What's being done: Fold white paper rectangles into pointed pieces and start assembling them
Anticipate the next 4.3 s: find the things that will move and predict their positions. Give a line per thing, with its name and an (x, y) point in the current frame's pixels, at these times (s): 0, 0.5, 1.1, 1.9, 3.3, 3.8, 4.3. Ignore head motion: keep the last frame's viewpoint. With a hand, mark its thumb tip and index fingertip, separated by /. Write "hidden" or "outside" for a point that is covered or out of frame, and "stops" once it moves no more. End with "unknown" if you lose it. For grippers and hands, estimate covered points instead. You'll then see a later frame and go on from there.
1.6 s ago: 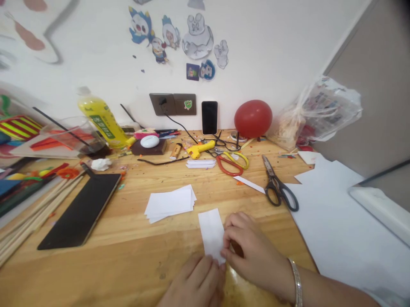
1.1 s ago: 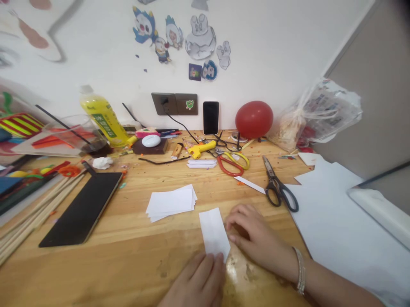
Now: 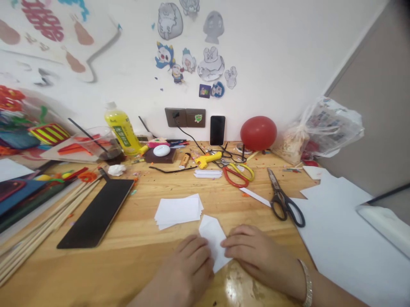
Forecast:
white paper folded into a pointed strip: (214, 242) (217, 238) (217, 246) (219, 242) (220, 243) (223, 239) (224, 233)
left hand: (215, 264)/(216, 270) (214, 264)/(218, 258) (218, 268)/(220, 270) (213, 268)/(221, 265) (215, 261)/(220, 268) (218, 249)/(221, 257) (221, 246)/(220, 252)
right hand: (237, 251)/(225, 261) (229, 255)/(226, 266) (231, 249)/(228, 254) (230, 251)/(229, 261) (230, 259)/(228, 266) (234, 250)/(231, 256) (232, 245)/(232, 254)

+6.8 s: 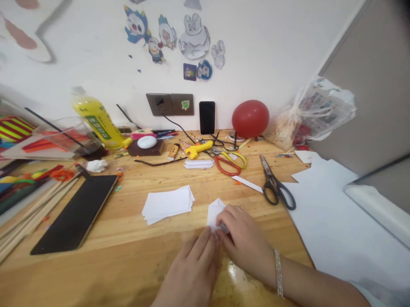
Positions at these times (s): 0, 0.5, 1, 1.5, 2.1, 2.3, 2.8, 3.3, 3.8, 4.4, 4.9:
white paper folded into a pointed strip: (216, 219) (217, 221) (213, 223) (208, 225) (208, 223) (209, 223) (207, 223) (209, 223) (207, 227) (212, 233) (208, 231)
left hand: (217, 259)/(221, 244) (218, 270)/(219, 245) (194, 250)/(203, 238) (201, 237)/(202, 244) (193, 232)/(196, 242) (193, 230)/(196, 238) (192, 231)/(189, 236) (188, 232)/(194, 225) (203, 248)/(211, 239) (206, 252)/(210, 245) (198, 239)/(203, 238)
right hand: (221, 229)/(219, 231) (224, 227)/(223, 223) (233, 216)/(222, 218) (222, 228)/(221, 232) (224, 223)/(225, 229) (224, 221)/(226, 226) (223, 220)/(227, 225) (229, 221)/(223, 217) (226, 237)/(216, 238) (228, 238)/(222, 240) (220, 232)/(221, 237)

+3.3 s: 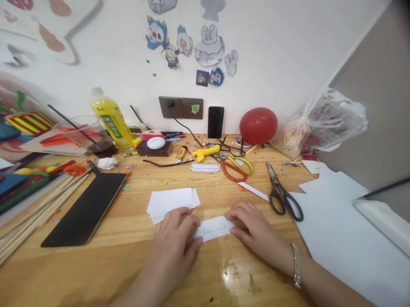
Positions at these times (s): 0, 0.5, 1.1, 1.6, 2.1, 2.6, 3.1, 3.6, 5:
white paper folded into a pointed strip: (214, 228) (212, 232) (218, 239) (214, 237) (212, 232) (213, 230) (214, 227) (213, 230) (215, 236)
left hand: (193, 236)/(199, 229) (208, 253)/(215, 245) (212, 258)/(215, 251) (204, 243)/(208, 243) (199, 233)/(199, 246) (197, 231)/(197, 238) (200, 231)/(210, 233) (192, 257)/(205, 239) (212, 250)/(216, 245)
right hand: (234, 228)/(228, 223) (231, 244)/(222, 245) (233, 245)/(228, 247) (226, 239)/(226, 244) (227, 232)/(224, 241) (229, 229)/(229, 236) (221, 233)/(212, 235) (240, 239)/(222, 234) (224, 237)/(220, 245)

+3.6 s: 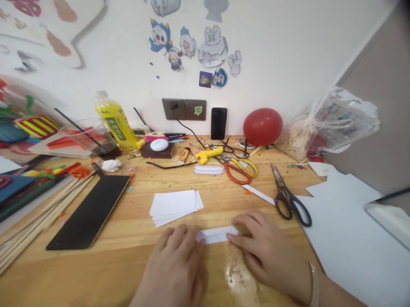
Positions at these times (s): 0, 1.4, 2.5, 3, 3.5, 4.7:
white paper folded into a pointed strip: (217, 235) (220, 241) (224, 244) (221, 244) (227, 247) (218, 255)
left hand: (196, 263)/(209, 244) (217, 256)/(220, 250) (207, 241)/(212, 254) (205, 242)/(201, 259) (207, 247)/(200, 264) (214, 254)/(218, 261)
right hand: (245, 245)/(226, 239) (228, 243)/(225, 250) (227, 242)/(228, 243) (232, 239)/(233, 250) (244, 243)/(245, 250) (229, 258)/(222, 263)

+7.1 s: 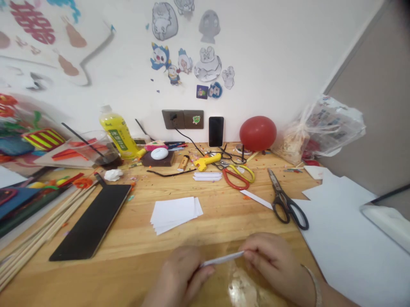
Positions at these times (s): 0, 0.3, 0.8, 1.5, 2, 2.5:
white paper folded into a pointed strip: (222, 259) (222, 260) (224, 268) (226, 268) (253, 197) (257, 199)
left hand: (211, 265)/(202, 280) (207, 264)/(213, 269) (214, 277)/(215, 296) (209, 267)/(213, 277) (180, 227)/(182, 215) (176, 226)/(178, 225)
right hand: (244, 254)/(241, 266) (235, 266)/(225, 263) (237, 265)/(232, 277) (232, 261)/(238, 277) (264, 202)/(271, 218) (270, 202)/(265, 202)

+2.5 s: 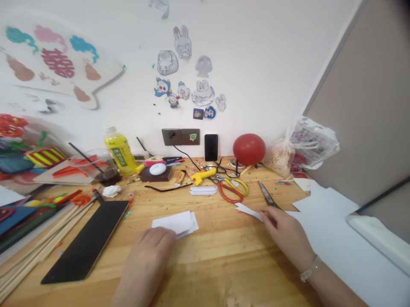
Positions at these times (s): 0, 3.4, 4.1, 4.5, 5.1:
white paper rectangle: (173, 223) (230, 276) (229, 273) (229, 273) (228, 278)
right hand: (263, 215)/(259, 215) (236, 248)/(237, 242) (237, 243)/(239, 240) (237, 243)/(240, 240) (232, 251)/(234, 250)

